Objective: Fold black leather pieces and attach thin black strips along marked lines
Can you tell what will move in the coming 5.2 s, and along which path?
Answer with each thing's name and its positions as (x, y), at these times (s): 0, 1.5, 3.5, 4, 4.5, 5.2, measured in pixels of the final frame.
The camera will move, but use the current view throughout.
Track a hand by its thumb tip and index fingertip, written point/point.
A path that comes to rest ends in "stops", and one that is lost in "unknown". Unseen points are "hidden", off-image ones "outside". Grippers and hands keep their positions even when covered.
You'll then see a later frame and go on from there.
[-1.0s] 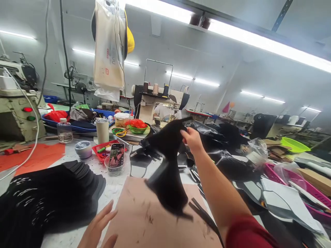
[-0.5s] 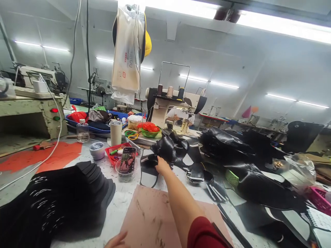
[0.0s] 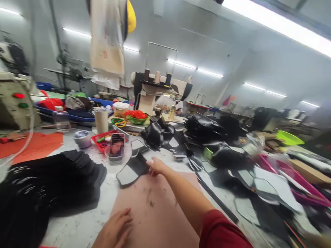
black leather boot upper: (136, 164) (145, 157) hidden (159, 193) stops
thin black forked zipper strip: hidden (167, 224) (152, 235) (151, 237) (160, 237) (164, 232)
left hand: (127, 229)/(130, 224) (151, 165)/(149, 162) (137, 244)/outside (138, 247)/outside outside (157, 246)/(155, 230)
right hand: (146, 162)/(147, 157) (162, 236)/(161, 234) unknown

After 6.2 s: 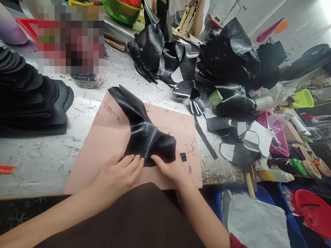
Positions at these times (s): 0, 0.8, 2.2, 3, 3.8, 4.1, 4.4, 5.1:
black leather boot upper: (144, 132) (144, 128) (134, 132) (131, 133) (129, 130) stops
thin black forked zipper strip: (148, 163) (146, 156) (118, 160) (117, 158) (115, 154) stops
left hand: (135, 169)/(142, 162) (147, 186)/(145, 184) (133, 169)/(133, 170) (150, 174)/(143, 170) (149, 171)/(143, 163) (149, 167)/(145, 180) unknown
right hand: (155, 156)/(157, 143) (162, 155)/(161, 147) (145, 171)/(145, 167) (149, 168)/(146, 163) (151, 167)/(150, 169) (155, 166)/(154, 162) (155, 165)/(155, 162) (154, 167)/(157, 167)

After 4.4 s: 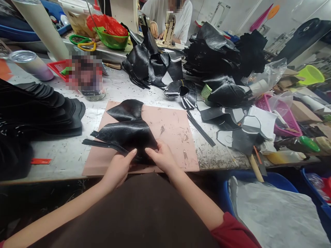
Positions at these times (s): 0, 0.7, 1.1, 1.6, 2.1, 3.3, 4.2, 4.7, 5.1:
black leather boot upper: (129, 128) (127, 129) (126, 128) (124, 128) (124, 128) (125, 128) (139, 127) stops
thin black forked zipper strip: (119, 149) (119, 149) (118, 149) (118, 150) (118, 151) (115, 150) (147, 150) stops
right hand: (146, 148)/(147, 147) (143, 148)/(147, 149) (147, 156)/(146, 156) (148, 153)/(144, 154) (146, 153)/(148, 147) (142, 151)/(145, 153) (234, 155)/(231, 152) (162, 151)/(160, 155) (161, 149)/(160, 154)

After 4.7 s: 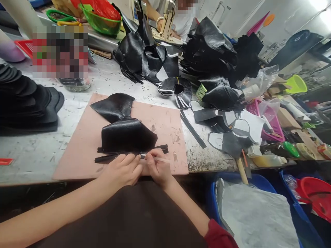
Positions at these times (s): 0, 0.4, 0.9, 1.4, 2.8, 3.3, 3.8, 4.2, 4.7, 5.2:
black leather boot upper: (124, 127) (124, 127) (124, 127) (124, 127) (115, 135) (75, 141) (115, 147) (100, 197) (135, 195) (135, 200)
thin black forked zipper strip: (133, 153) (133, 153) (133, 153) (133, 153) (142, 142) (61, 179) (68, 141) (73, 115) (109, 156) (109, 159)
left hand: (138, 166)/(134, 170) (136, 166)/(130, 172) (136, 166)/(130, 171) (136, 167)/(133, 171) (108, 156)/(105, 155) (42, 171)/(63, 170) outside (58, 123)/(53, 115) (100, 161)/(107, 150) (99, 169)/(109, 155)
right hand: (150, 155)/(147, 159) (148, 153)/(147, 158) (148, 154)/(146, 159) (148, 154)/(147, 160) (151, 149)/(150, 154) (85, 169)/(74, 171) (77, 109)/(74, 109) (35, 216)/(25, 214) (114, 163)/(115, 162) (114, 167)/(116, 166)

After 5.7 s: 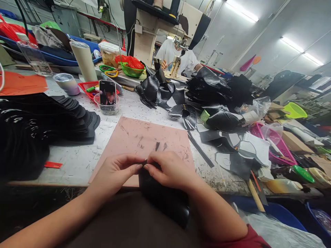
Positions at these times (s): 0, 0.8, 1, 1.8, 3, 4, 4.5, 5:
black leather boot upper: (163, 195) (168, 178) (168, 177) (166, 180) (167, 179) (165, 176) (160, 180) (162, 176)
thin black forked zipper strip: (144, 163) (155, 149) (154, 149) (158, 158) (165, 153) (170, 148) (171, 147) (172, 146)
left hand: (145, 166)/(145, 161) (151, 156)/(149, 156) (150, 156)/(150, 154) (152, 164)/(153, 165) (166, 157)/(159, 158) (170, 151)/(163, 153) (173, 150)/(168, 146) (173, 151)/(168, 149)
right hand: (147, 167)/(149, 168) (162, 154)/(166, 155) (162, 153)/(165, 154) (170, 157)/(170, 158) (168, 153)/(171, 156) (175, 149)/(181, 157) (173, 152)/(177, 154) (177, 149)/(182, 154)

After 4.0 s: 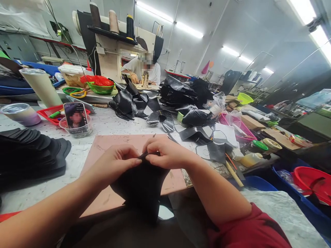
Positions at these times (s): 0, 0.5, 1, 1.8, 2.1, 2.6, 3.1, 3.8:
black leather boot upper: (142, 187) (139, 192) (139, 188) (145, 192) (147, 191) (149, 189) (152, 186) (142, 146)
thin black forked zipper strip: (143, 158) (145, 157) (146, 156) (151, 156) (152, 155) (152, 158) (156, 150) (147, 127)
left hand: (142, 161)/(138, 164) (146, 160)/(144, 156) (146, 160)/(143, 160) (153, 158)/(149, 160) (151, 161)/(152, 161) (150, 164)/(152, 164) (154, 158)/(153, 159) (149, 129)/(148, 129)
right hand: (148, 158)/(155, 164) (149, 161)/(152, 162) (151, 157)/(155, 161) (154, 160)/(154, 160) (156, 159)/(159, 160) (155, 160)/(158, 161) (154, 151)/(163, 149) (195, 159)/(191, 155)

